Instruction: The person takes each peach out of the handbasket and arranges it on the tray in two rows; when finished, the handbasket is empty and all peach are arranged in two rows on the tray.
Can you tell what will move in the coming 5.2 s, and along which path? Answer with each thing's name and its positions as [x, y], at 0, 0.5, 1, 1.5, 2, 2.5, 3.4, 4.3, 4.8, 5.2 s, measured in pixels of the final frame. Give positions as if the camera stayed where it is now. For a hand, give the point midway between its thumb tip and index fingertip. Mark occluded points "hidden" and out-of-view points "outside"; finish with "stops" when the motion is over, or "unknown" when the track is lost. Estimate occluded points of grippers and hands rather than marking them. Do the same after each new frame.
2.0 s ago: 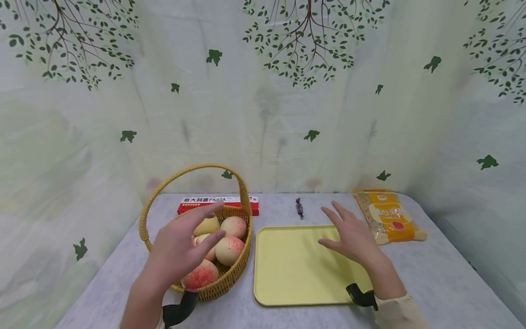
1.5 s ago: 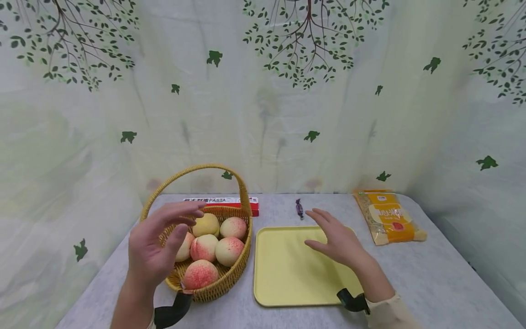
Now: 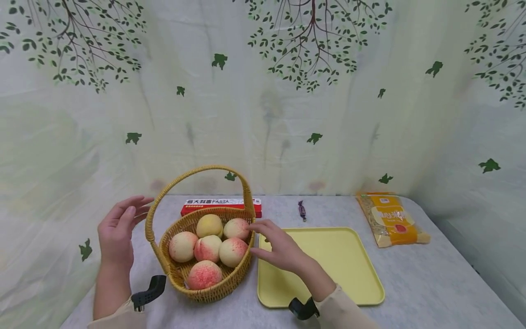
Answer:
cream peach with pink blush: [233, 252] [233, 252] [233, 252] [231, 252] [231, 252] [231, 251] [234, 242] [263, 220] [275, 214] [277, 222]
left hand: [132, 201] [150, 212] [167, 220] [171, 226] stops
right hand: [241, 239] [226, 242] [219, 250] [219, 252] [219, 251] [218, 249] [222, 242] [252, 217] [265, 211] [266, 219]

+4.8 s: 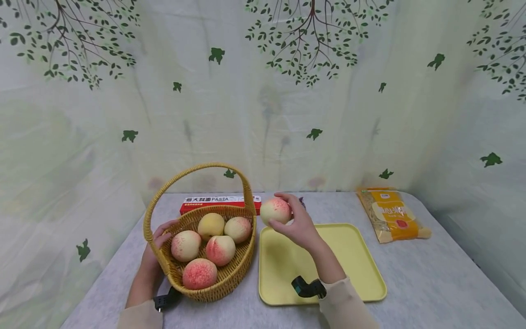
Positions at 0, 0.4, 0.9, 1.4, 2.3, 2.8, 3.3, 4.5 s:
cream peach with pink blush: [275, 212] [278, 219] [280, 228] [280, 234] [277, 237] stops
right hand: [265, 209] [266, 217] [267, 227] [267, 232] [267, 231] [266, 231] [260, 226] [227, 238]

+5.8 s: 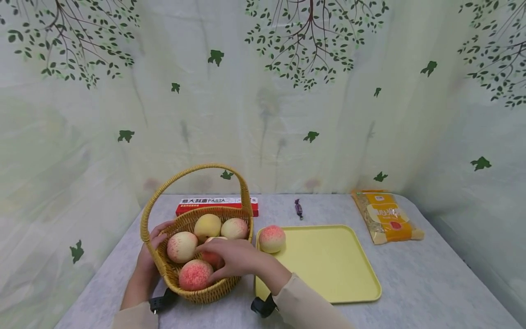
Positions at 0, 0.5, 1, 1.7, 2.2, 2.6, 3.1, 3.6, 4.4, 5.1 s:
speckled pink-red peach: [196, 276] [196, 276] [194, 276] [194, 274] [194, 263] [196, 261] [204, 253] [214, 250] [226, 247] [238, 242]
right hand: [193, 267] [187, 273] [181, 280] [182, 274] [183, 263] [185, 259] [192, 252] [202, 249] [215, 245] [228, 239]

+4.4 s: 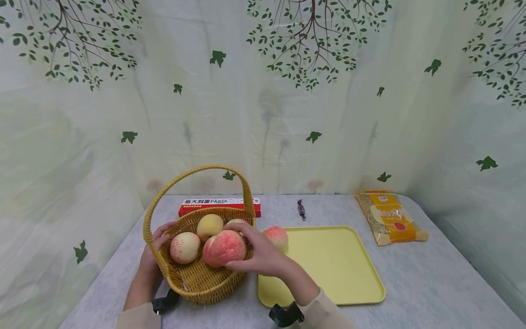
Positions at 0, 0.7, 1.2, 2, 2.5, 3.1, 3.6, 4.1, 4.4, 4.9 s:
speckled pink-red peach: [228, 248] [240, 243] [251, 237] [272, 229] [280, 226] [287, 226] [299, 228] [305, 235] [307, 238] [310, 239]
right hand: [217, 246] [230, 240] [241, 235] [261, 226] [269, 223] [276, 222] [287, 225] [294, 231] [295, 235] [298, 233]

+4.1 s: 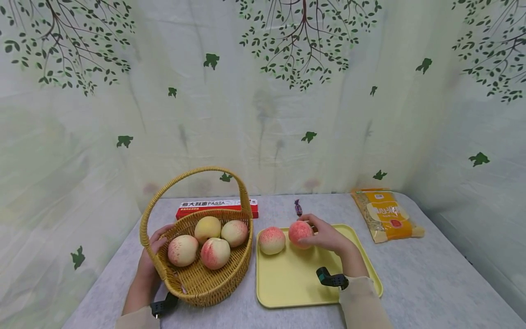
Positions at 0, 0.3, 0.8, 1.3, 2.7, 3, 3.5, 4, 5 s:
right hand: [290, 231] [291, 235] [295, 233] [293, 228] [277, 219] [270, 220] [248, 226] [232, 234] [212, 246]

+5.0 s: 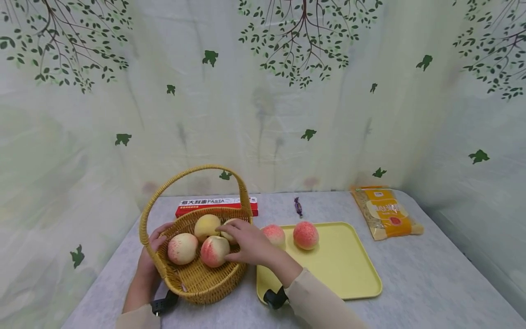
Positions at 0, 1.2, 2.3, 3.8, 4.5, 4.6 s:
creased pink and cream peach: [215, 251] [215, 254] [216, 252] [229, 247] [243, 252] [245, 252]
right hand: [212, 244] [205, 254] [206, 250] [219, 245] [231, 250] [234, 250]

